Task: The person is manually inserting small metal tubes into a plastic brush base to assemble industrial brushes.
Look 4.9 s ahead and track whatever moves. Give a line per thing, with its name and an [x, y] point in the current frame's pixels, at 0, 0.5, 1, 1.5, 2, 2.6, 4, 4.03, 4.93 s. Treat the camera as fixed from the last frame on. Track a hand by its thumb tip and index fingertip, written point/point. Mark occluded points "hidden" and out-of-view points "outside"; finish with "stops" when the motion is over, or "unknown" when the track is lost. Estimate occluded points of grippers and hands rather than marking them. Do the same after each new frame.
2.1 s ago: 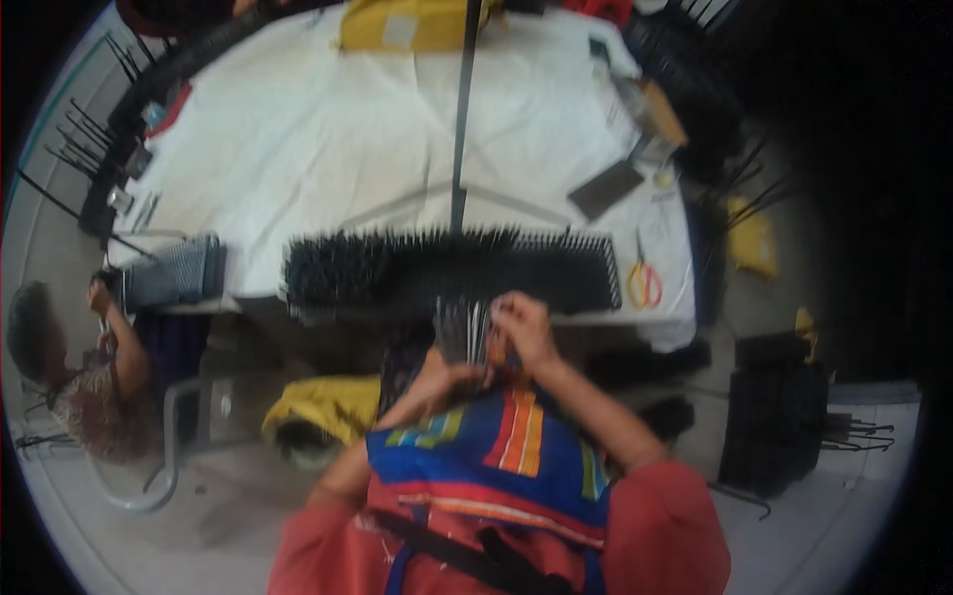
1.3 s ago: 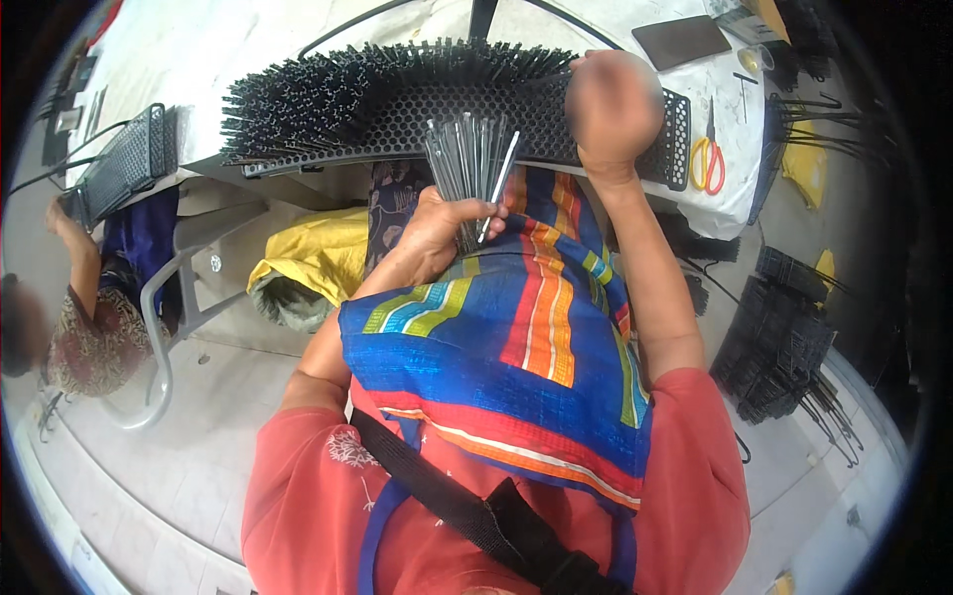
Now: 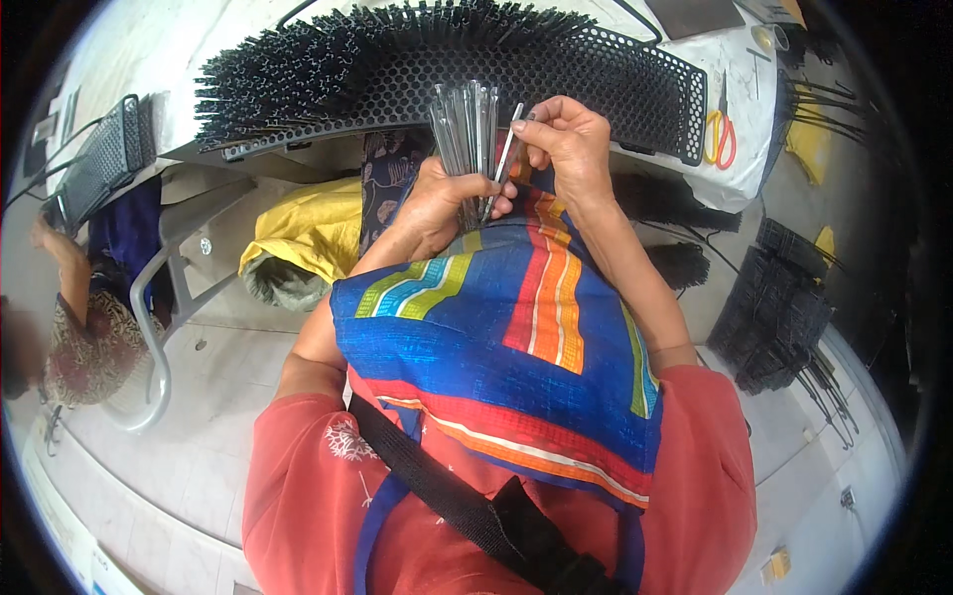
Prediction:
bundle of thin metal tubes: [468, 149] [475, 150] [468, 142] [465, 141] [465, 143] [473, 144] [476, 131] [477, 130] [489, 141]
thin metal tube: [503, 161] [509, 165] [557, 155] [519, 163] [509, 168] [520, 179] [540, 24] [542, 23] hidden
left hand: [498, 189]/[508, 165] [503, 191]/[511, 171] [496, 169]/[500, 162] [496, 168]/[499, 152] [499, 174]/[504, 159] [505, 189]/[510, 168] [502, 164]/[508, 155] [503, 165]/[508, 156] [515, 180]/[522, 167]
right hand: [515, 124]/[528, 121] [515, 128]/[521, 130] [571, 146]/[581, 131] [509, 212]/[501, 195] [509, 219]/[503, 205] [534, 138]/[536, 143] [546, 20]/[556, 14] [551, 27]/[559, 22] [528, 108]/[537, 110]

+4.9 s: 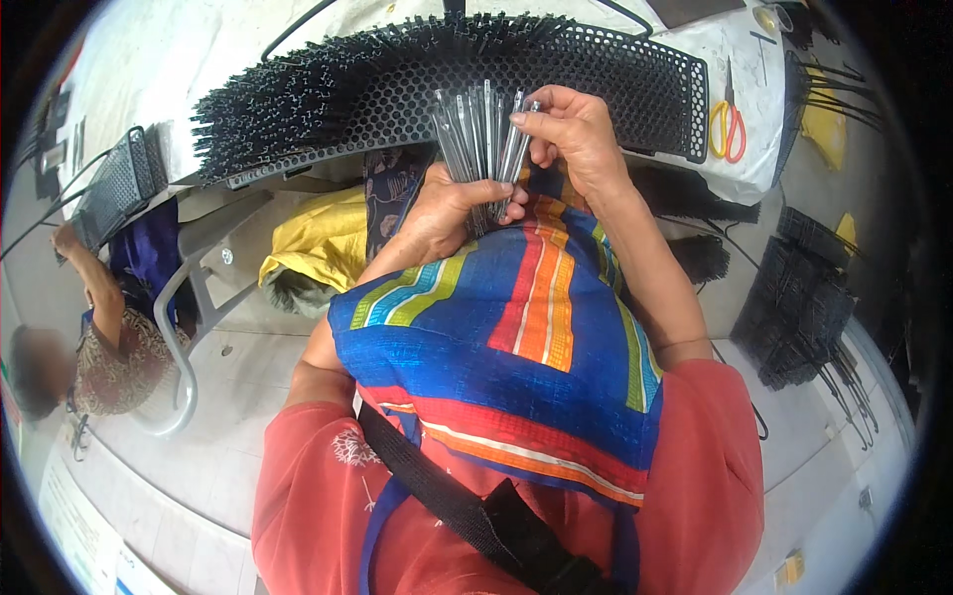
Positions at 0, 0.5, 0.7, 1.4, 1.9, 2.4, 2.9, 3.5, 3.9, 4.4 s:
bundle of thin metal tubes: [479, 152] [455, 146] [461, 145] [469, 149] [477, 153] [464, 154] [461, 154] [450, 147] [461, 150] [460, 151]
thin metal tube: [520, 152] [597, 62] [589, 37] [553, 31] hidden hidden hidden hidden hidden hidden
thin metal tube: hidden hidden hidden hidden [517, 152] [514, 168] [509, 175] [530, 143] [575, 47] [524, 34]
left hand: [507, 189]/[515, 175] [487, 177]/[493, 167] [490, 177]/[495, 168] [495, 181]/[503, 170] [507, 191]/[515, 173] [503, 184]/[508, 165] [498, 182]/[505, 166] [485, 176]/[488, 165] [490, 179]/[498, 170] [488, 175]/[497, 167]
right hand: [514, 116]/[524, 117] [624, 51]/[624, 45] [618, 32]/[622, 22] [563, 24]/[564, 17] [512, 112]/[513, 99] [511, 128]/[512, 128] [504, 139]/[508, 134] [551, 107]/[550, 104] [588, 42]/[590, 36] [537, 28]/[539, 18]

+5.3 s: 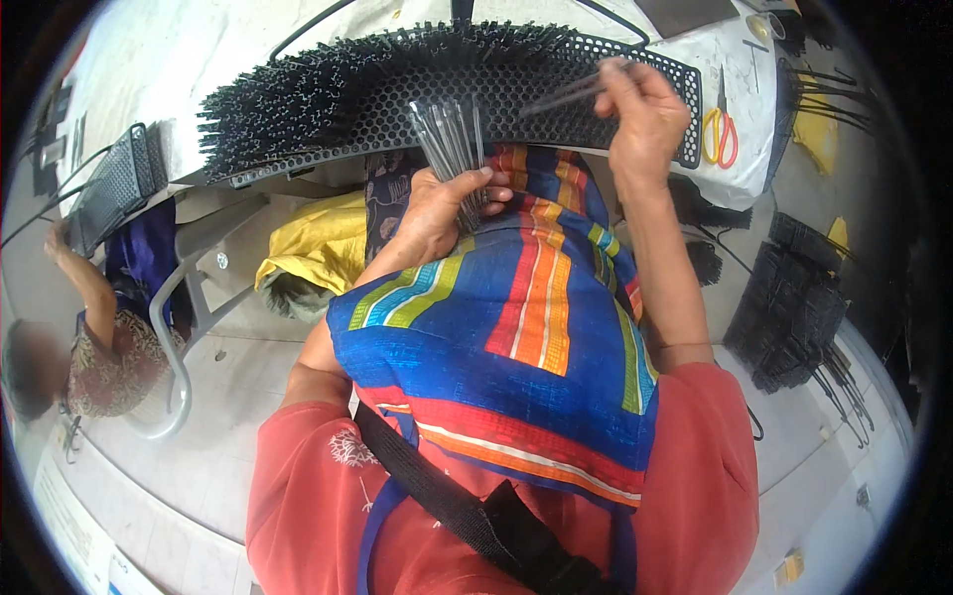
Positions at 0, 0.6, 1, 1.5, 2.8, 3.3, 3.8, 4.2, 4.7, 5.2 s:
bundle of thin metal tubes: [454, 153] [457, 157] [457, 157] [466, 159] [454, 198] [437, 169] [447, 180] [436, 180] [434, 172] [417, 172]
thin metal tube: [569, 92] [574, 51] [554, 42] hidden hidden hidden hidden hidden hidden hidden
left hand: [486, 175]/[493, 167] [489, 178]/[495, 168] [491, 179]/[495, 168] [499, 187]/[505, 173] [483, 230]/[498, 199] [466, 191]/[471, 179] [473, 204]/[478, 190] [467, 196]/[473, 187] [464, 185]/[469, 182] [449, 182]/[453, 180]
right hand: [603, 68]/[599, 66] [583, 45]/[586, 41] [569, 46]/[572, 34] [523, 118]/[528, 114] [455, 150]/[424, 133] [482, 151]/[485, 148] [478, 139]/[480, 138] [478, 138]/[478, 133] [480, 144]/[478, 130] [493, 113]/[490, 107]

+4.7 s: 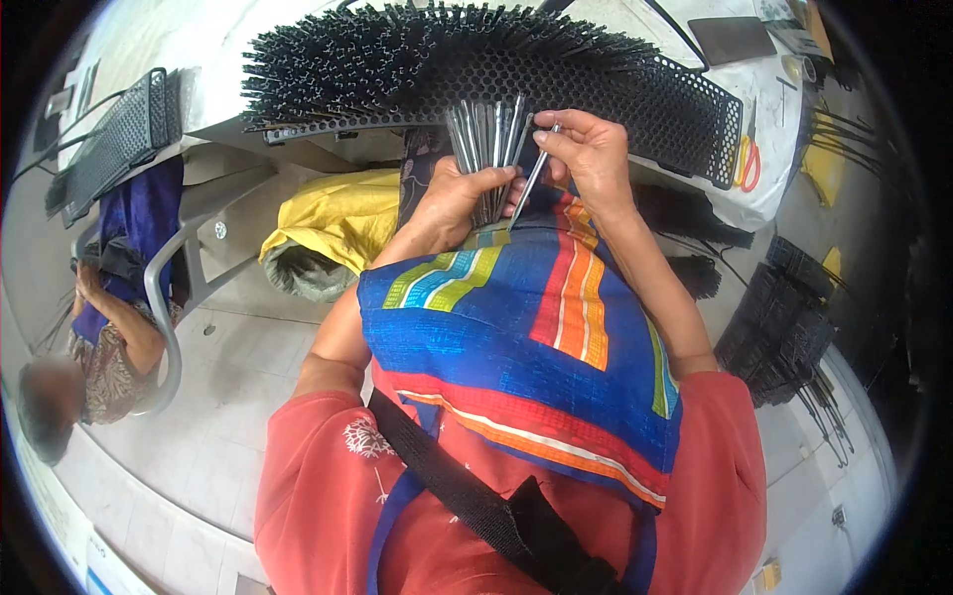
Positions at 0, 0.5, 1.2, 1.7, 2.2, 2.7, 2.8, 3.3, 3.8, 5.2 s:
bundle of thin metal tubes: [485, 156] [465, 154] [477, 155] [478, 156] [471, 157] [470, 154] [472, 157] [480, 157] [481, 158] [471, 156]
thin metal tube: [533, 176] [535, 145] [523, 40] [492, 31] hidden hidden hidden hidden hidden hidden
thin metal tube: hidden hidden hidden hidden [511, 134] [534, 93] [547, 58] [519, 44] hidden hidden
thin metal tube: hidden hidden hidden hidden hidden hidden hidden hidden [507, 157] [560, 109]
right hand: [537, 136]/[534, 122] [560, 108]/[557, 102] [542, 39]/[544, 26] [510, 32]/[511, 17] [526, 68]/[531, 59] [559, 67]/[559, 57] [578, 50]/[582, 39] [538, 35]/[544, 23] [515, 113]/[525, 100] [590, 85]/[593, 73]

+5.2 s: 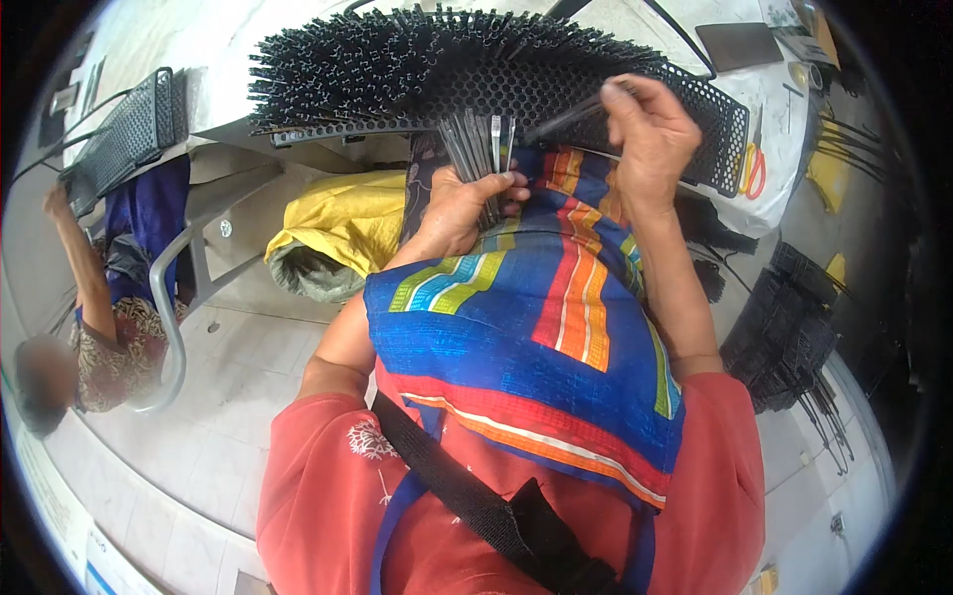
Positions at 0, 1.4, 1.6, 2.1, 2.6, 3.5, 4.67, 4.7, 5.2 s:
bundle of thin metal tubes: [479, 161] [494, 160] [488, 160] [489, 160] [494, 160] [489, 164] [517, 187] [515, 187] [501, 168]
thin metal tube: hidden [526, 164] [551, 143] [590, 53] hidden hidden hidden hidden hidden
thin metal tube: hidden hidden hidden hidden [524, 158] [534, 176] hidden hidden hidden
left hand: [511, 177]/[512, 168] [521, 178]/[527, 174] [518, 175]/[524, 169] [517, 176]/[522, 170] [520, 178]/[527, 171] [522, 175]/[533, 167] [539, 215]/[550, 195] [538, 217]/[548, 197] [527, 199]/[528, 182]
right hand: [599, 93]/[603, 81] [534, 129]/[536, 121] [576, 103]/[580, 95] [604, 54]/[609, 43] [562, 104]/[577, 82] [530, 144]/[534, 138] [519, 179]/[505, 124] [520, 177]/[505, 122] [584, 133]/[579, 120]

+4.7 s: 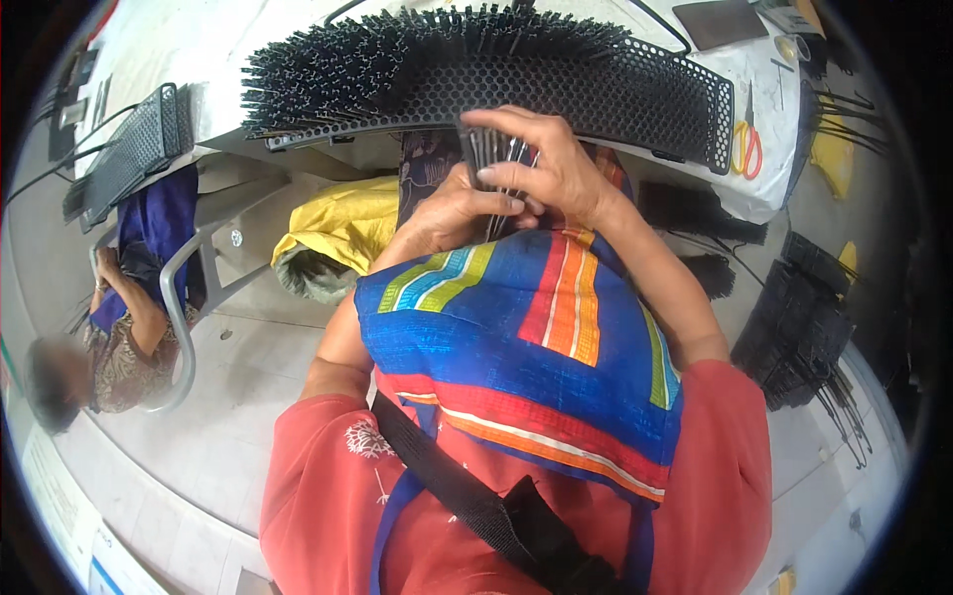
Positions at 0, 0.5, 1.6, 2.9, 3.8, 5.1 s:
bundle of thin metal tubes: [496, 176] [483, 160] [490, 160] [485, 149] stops
thin metal tube: hidden [515, 159] [521, 167] [575, 38] hidden hidden
left hand: [522, 205]/[532, 184] [510, 187]/[512, 172] [524, 189]/[526, 171] [509, 166]/[515, 164] [512, 166]/[520, 159] [515, 168]/[525, 164]
right hand: [497, 165]/[481, 113] [563, 118]/[557, 106] [530, 128]/[531, 130] [589, 29]/[594, 20] [560, 51]/[559, 31] [575, 110]/[575, 111]

